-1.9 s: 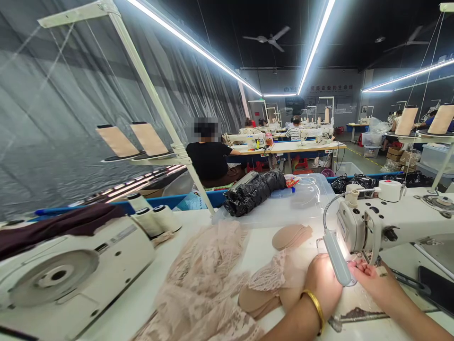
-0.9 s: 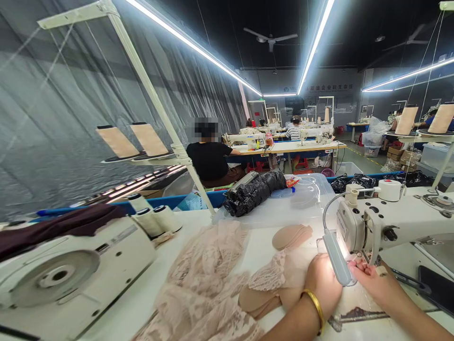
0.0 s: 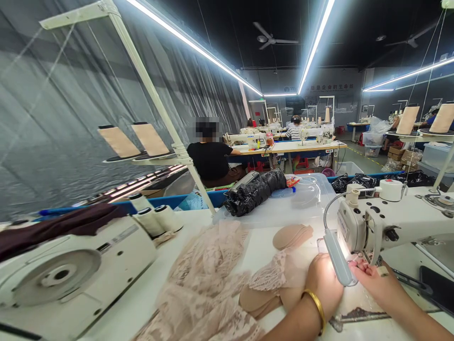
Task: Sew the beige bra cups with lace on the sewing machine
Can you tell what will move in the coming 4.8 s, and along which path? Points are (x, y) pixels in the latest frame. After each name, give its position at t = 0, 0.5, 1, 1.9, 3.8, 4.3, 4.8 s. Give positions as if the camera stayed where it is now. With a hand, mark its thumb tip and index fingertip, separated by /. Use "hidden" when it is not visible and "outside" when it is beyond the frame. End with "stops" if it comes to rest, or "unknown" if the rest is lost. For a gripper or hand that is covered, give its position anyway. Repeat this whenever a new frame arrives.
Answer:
beige bra cup with lace: (283, 273) (283, 273) (283, 273) (283, 273) (283, 273) (287, 295) (332, 298)
left hand: (345, 267)/(340, 280) (343, 267)/(339, 280) (340, 268)/(339, 279) (342, 268)/(337, 281) (335, 272)/(339, 281) (293, 321)/(311, 300) (318, 298)/(329, 291)
right hand: (350, 266)/(353, 268) (351, 267)/(355, 269) (351, 267)/(358, 270) (350, 266)/(361, 272) (358, 265)/(361, 267) (386, 286)/(380, 288) unknown

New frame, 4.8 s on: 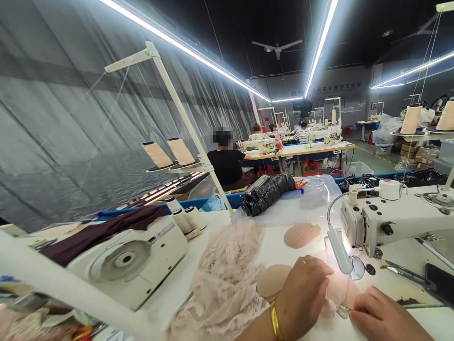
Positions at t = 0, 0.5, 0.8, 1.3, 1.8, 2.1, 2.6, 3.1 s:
beige bra cup with lace: (336, 287) (340, 299) (345, 297) (346, 297) (352, 298) (348, 296) stops
left hand: (324, 286)/(334, 280) (342, 331)/(331, 303) (345, 327)/(334, 302) (337, 308)/(332, 297) (349, 305)/(340, 304) (337, 291)/(337, 301) (340, 289)/(341, 294) (342, 290)/(347, 290)

